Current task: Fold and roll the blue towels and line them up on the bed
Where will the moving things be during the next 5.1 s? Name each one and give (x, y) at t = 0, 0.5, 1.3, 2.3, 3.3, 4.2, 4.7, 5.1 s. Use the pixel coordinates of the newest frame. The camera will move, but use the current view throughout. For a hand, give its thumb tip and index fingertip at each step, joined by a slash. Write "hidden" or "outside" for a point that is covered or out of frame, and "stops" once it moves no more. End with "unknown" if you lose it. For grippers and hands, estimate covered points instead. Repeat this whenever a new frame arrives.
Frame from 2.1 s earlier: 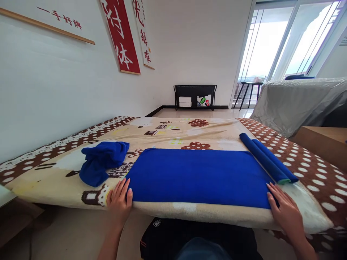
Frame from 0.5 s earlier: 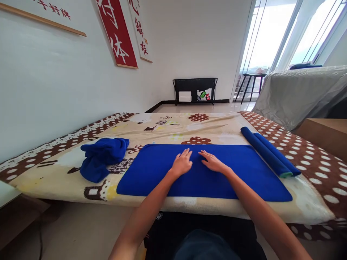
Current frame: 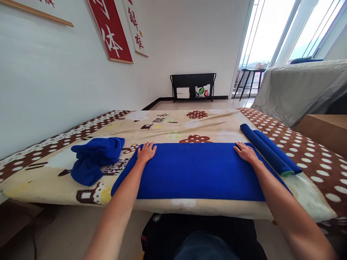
blue towel: (197, 170) (197, 169) (196, 171) (204, 163) (195, 125) (193, 130) (194, 119) (194, 135)
left hand: (156, 146)/(153, 143) (168, 145)/(167, 139) (199, 145)/(196, 141) (179, 115)/(178, 117) (146, 87)/(145, 84) (146, 86)/(142, 90) (135, 81)/(136, 87) (158, 97)/(155, 99)
right hand: (234, 147)/(235, 143) (221, 147)/(224, 142) (205, 204)/(198, 198) (254, 149)/(254, 143) (254, 80)/(255, 80) (244, 85)/(248, 86) (249, 76)/(249, 82) (230, 92)/(235, 94)

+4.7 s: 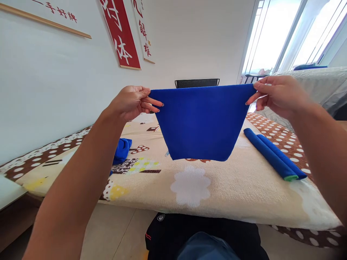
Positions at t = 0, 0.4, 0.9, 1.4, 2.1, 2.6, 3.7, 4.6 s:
blue towel: (201, 122) (199, 137) (200, 134) (201, 167) stops
left hand: (150, 89)/(150, 94) (168, 102)/(164, 104) (169, 138)/(167, 140) (165, 193)/(167, 195) (169, 192)/(166, 197) (166, 192)/(163, 199) (184, 174)/(191, 165) (199, 180)/(201, 171)
right hand: (251, 85)/(252, 90) (234, 98)/(238, 100) (239, 139)/(242, 139) (245, 198)/(246, 200) (240, 196)/(246, 201) (243, 199)/(248, 204) (213, 173)/(210, 164) (202, 183)/(198, 173)

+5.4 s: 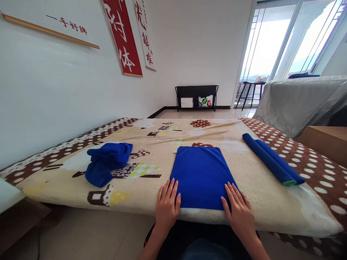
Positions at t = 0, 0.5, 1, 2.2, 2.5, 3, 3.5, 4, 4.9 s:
left hand: (179, 196)/(179, 182) (195, 165)/(199, 155) (185, 157)/(183, 152) (200, 154)/(199, 149) (186, 151)/(184, 147) (199, 156)/(199, 151) (190, 173)/(192, 165) (181, 199)/(186, 185) (165, 198)/(167, 198)
right hand: (221, 201)/(225, 186) (200, 164)/(198, 156) (213, 158)/(215, 152) (199, 157)/(200, 150) (214, 155)/(217, 150) (196, 158)/(197, 151) (210, 174)/(206, 166) (223, 206)/(219, 190) (244, 202)/(242, 203)

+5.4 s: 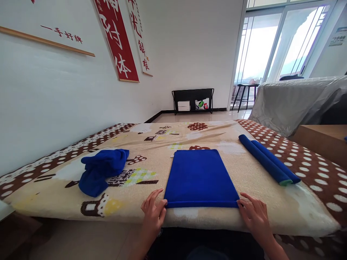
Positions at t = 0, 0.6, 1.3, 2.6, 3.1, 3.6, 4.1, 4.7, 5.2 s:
left hand: (161, 206)/(166, 205) (174, 201)/(169, 206) (186, 218)/(195, 205) (162, 206)/(167, 203) (162, 204)/(165, 204) (162, 200)/(165, 196) (183, 206)/(190, 201) (173, 204)/(173, 205) (170, 198)/(175, 193)
right hand: (241, 205)/(239, 201) (229, 202)/(237, 202) (222, 218)/(216, 204) (241, 206)/(237, 201) (244, 204)/(241, 204) (241, 198)/(239, 196) (222, 206)/(215, 202) (233, 202)/(235, 199) (230, 200)/(223, 196)

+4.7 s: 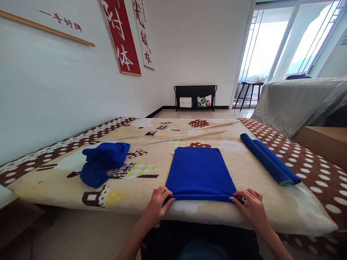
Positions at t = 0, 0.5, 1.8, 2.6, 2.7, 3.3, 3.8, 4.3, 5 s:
left hand: (173, 198)/(173, 199) (170, 193)/(175, 188) (171, 196)/(174, 184) (162, 198)/(170, 191) (163, 196)/(170, 189) (162, 195)/(167, 193) (187, 201)/(193, 191) (194, 205)/(203, 193) (164, 202)/(170, 192)
right hand: (232, 199)/(234, 197) (229, 197)/(222, 193) (228, 197)/(226, 184) (238, 202)/(234, 192) (238, 200)/(234, 192) (239, 195)/(238, 196) (215, 203)/(210, 191) (208, 204)/(198, 193) (240, 205)/(234, 194)

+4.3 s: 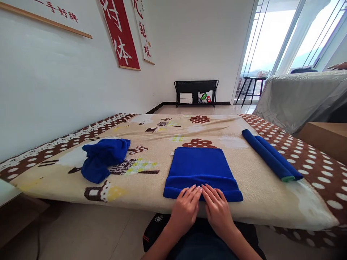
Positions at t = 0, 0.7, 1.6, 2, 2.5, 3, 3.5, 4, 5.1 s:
left hand: (195, 200)/(204, 189) (165, 197)/(171, 188) (193, 197)/(202, 192) (173, 197)/(180, 185) (165, 192)/(169, 189) (196, 198)/(207, 188) (173, 191)/(178, 182) (180, 187)/(182, 178) (165, 194)/(175, 186)
right hand: (209, 200)/(199, 189) (240, 200)/(235, 190) (214, 203)/(203, 195) (231, 200)/(225, 188) (241, 197)/(237, 194) (214, 196)/(206, 188) (231, 194)/(228, 184) (221, 189)/(223, 178) (236, 198)/(231, 188)

